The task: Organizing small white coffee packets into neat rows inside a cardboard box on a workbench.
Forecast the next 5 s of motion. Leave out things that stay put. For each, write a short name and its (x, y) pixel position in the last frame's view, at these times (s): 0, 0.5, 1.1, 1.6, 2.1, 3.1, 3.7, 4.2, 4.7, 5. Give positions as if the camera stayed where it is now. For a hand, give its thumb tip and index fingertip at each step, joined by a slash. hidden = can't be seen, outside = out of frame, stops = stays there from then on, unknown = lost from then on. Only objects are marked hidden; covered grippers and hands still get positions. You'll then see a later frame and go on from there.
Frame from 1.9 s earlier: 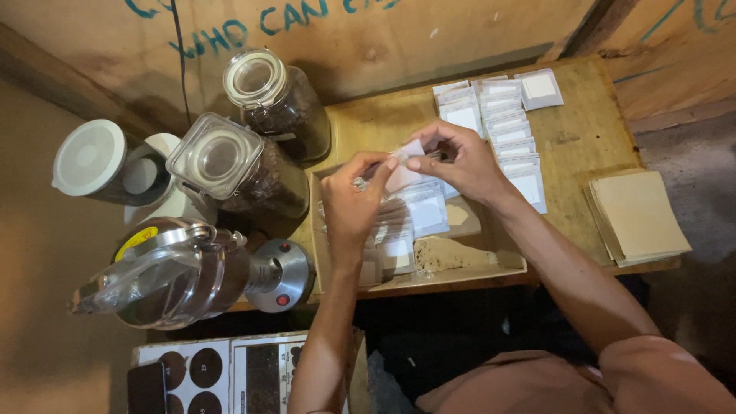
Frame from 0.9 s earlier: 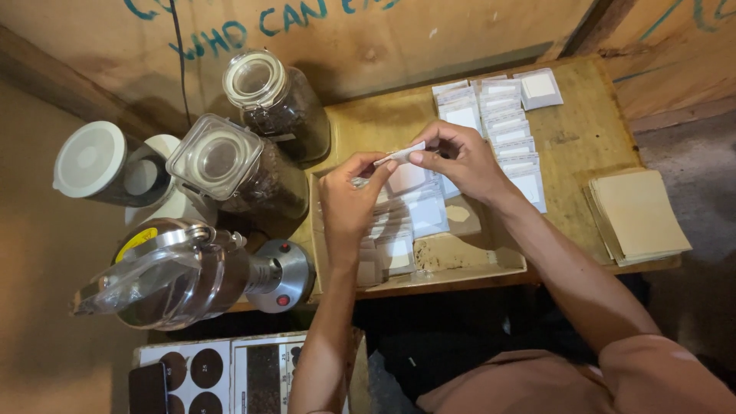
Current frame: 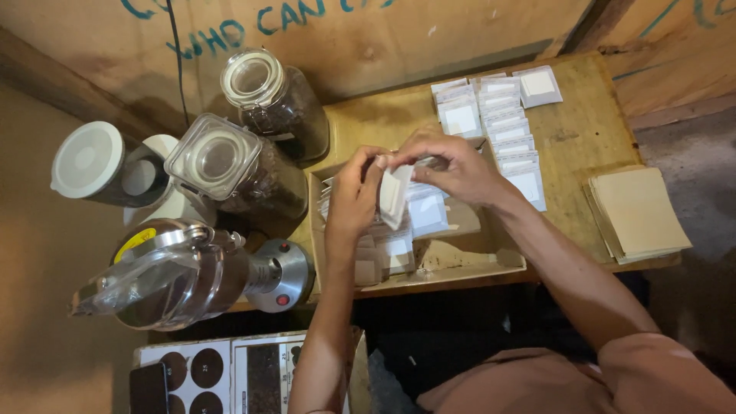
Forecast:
small white coffee packet: (394, 193) (419, 170) (410, 165) (402, 161) (409, 158) (404, 168) (400, 163) (399, 161) (399, 154) (400, 154)
left hand: (382, 156)/(391, 153) (395, 162)/(394, 155) (357, 141)/(368, 138) (385, 160)/(361, 131) (383, 154)/(382, 152) (380, 155)/(381, 160) (401, 170)/(376, 139) (396, 167)/(362, 119) (397, 161)/(370, 125) (398, 163)/(376, 133)
right hand: (402, 175)/(390, 161) (406, 159)/(408, 148) (405, 176)/(410, 158) (428, 130)/(418, 113) (414, 145)/(416, 141) (411, 149)/(411, 143) (411, 155)/(413, 135) (410, 163)/(411, 142) (395, 181)/(400, 171) (398, 168)/(407, 163)

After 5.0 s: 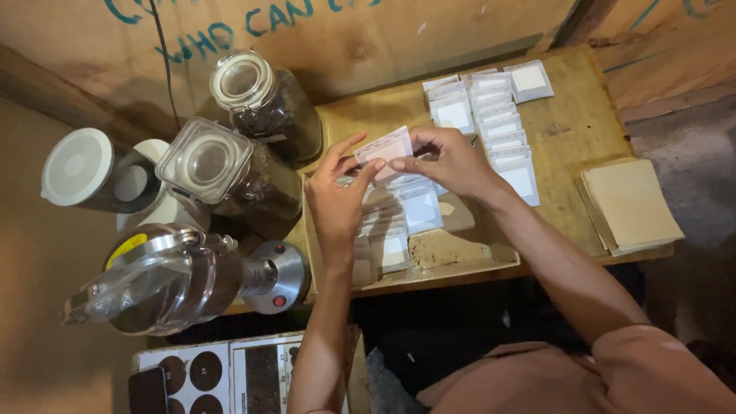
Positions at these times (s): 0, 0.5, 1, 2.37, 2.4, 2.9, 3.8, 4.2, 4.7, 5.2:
small white coffee packet: (385, 155) (401, 130) (506, 55) (541, 93) (535, 95) stops
small white coffee packet: (392, 252) (392, 252) (392, 252) (392, 252) (392, 252) (392, 252) (392, 250) (393, 174) (381, 157) (395, 171)
left hand: (388, 163)/(365, 134) (397, 173)/(387, 164) (391, 169)/(389, 172) (394, 172)/(391, 171) (394, 172)/(390, 170) (374, 158)/(377, 155) (371, 156)/(375, 156) (369, 158)/(375, 155) (361, 152)/(361, 159) (374, 159)/(376, 159)
right hand: (389, 168)/(397, 162) (410, 137)/(421, 139) (524, 65)/(534, 46) (522, 102)/(537, 79) (518, 101)/(530, 78) (402, 245)/(398, 235) (394, 261)/(378, 240) (396, 168)/(396, 146) (386, 161)/(392, 153) (385, 157)/(388, 153)

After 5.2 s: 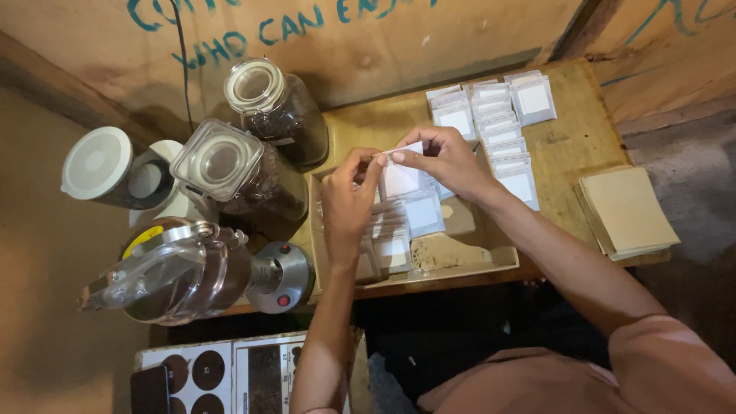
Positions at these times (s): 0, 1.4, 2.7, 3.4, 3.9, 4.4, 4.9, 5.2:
small white coffee packet: (401, 171) (389, 158) (395, 166) (405, 165) (403, 166) (402, 171) (398, 166) (397, 169)
left hand: (383, 156)/(385, 157) (374, 158)/(357, 138) (374, 154)/(372, 149) (382, 158)/(382, 154) (385, 160)/(383, 156) (395, 166)/(396, 163) (383, 158)/(380, 153) (381, 158)/(381, 157)
right hand: (393, 156)/(395, 152) (412, 162)/(404, 164) (396, 172)/(397, 159) (397, 161)/(404, 156) (401, 155)/(402, 147) (397, 164)/(396, 155) (406, 159)/(407, 154) (404, 153)/(404, 151)

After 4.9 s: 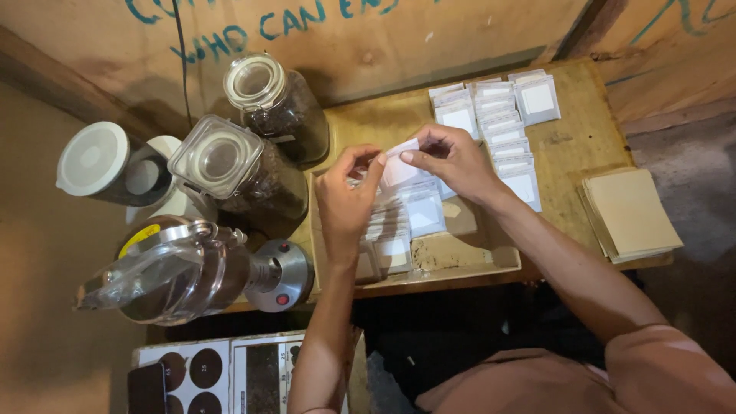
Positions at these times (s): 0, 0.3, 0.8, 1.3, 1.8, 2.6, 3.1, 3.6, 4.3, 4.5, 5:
small white coffee packet: (399, 166) (397, 168) (400, 168) (401, 168) (396, 151) (398, 172) (399, 170) (413, 174) (407, 167) (405, 160) (406, 168)
left hand: (383, 158)/(381, 153) (382, 158)/(381, 157) (385, 158)/(386, 156) (383, 157)/(384, 156) (399, 167)/(386, 158) (393, 166)/(372, 137) (386, 161)/(382, 155) (383, 156)/(374, 145) (392, 159)/(377, 143) (386, 156)/(385, 155) (387, 157)/(387, 159)
right hand: (407, 158)/(408, 154) (405, 152)/(406, 150) (407, 153)/(407, 149) (409, 147)/(410, 146) (400, 160)/(408, 147) (406, 160)/(404, 131) (401, 159)/(399, 142) (400, 181)/(403, 170) (409, 149)/(410, 141) (410, 147)/(411, 138) (403, 156)/(401, 142)

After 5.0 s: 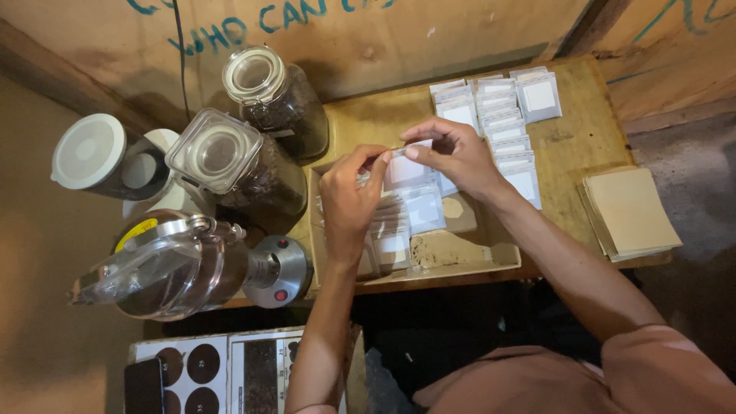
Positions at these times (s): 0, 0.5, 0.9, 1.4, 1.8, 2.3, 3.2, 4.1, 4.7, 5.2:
small white coffee packet: (408, 164) (408, 171) (395, 163) (404, 164) (404, 161) (403, 162) (407, 168) (407, 168) (397, 155) (393, 153)
left hand: (390, 153)/(390, 156) (395, 163)/(397, 162) (370, 148)/(374, 146) (381, 143)/(388, 170) (376, 151)/(379, 147) (386, 151)/(387, 147) (385, 149)/(389, 156) (390, 150)/(393, 163) (368, 145)/(376, 148) (368, 145)/(371, 147)
right hand: (405, 153)/(404, 138) (403, 163)/(402, 154) (407, 154)/(408, 151) (408, 149)/(408, 146) (410, 150)/(413, 146) (408, 150)/(409, 143) (407, 152)/(406, 145) (407, 151)/(407, 146) (400, 164)/(408, 158) (399, 172)/(406, 163)

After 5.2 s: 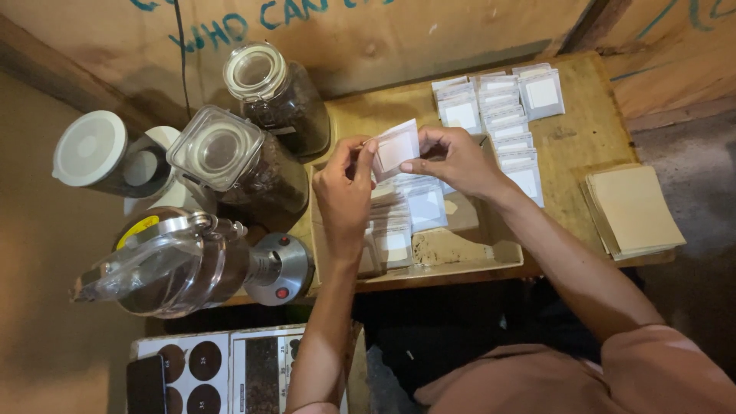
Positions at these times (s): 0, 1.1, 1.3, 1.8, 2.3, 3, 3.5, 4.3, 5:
small white coffee packet: (394, 151) (457, 100) (544, 81) (545, 113) stops
open cardboard box: (415, 216) (415, 216) (415, 216) (415, 216) (415, 216) (413, 213) (411, 206) stops
left hand: (370, 142)/(373, 145) (359, 147)/(363, 143) (366, 149)/(367, 143) (377, 151)/(374, 143) (375, 149)/(372, 142) (344, 190)/(332, 170) (327, 205)/(311, 181) (318, 206)/(309, 184) (313, 201)/(315, 190)
right hand: (400, 170)/(408, 161) (474, 123)/(481, 103) (559, 101)/(567, 93) (562, 131)/(575, 119) (542, 168)/(540, 153) (514, 216)/(505, 181) (525, 220)/(498, 185) (524, 217)/(497, 182) (519, 207)/(497, 178)

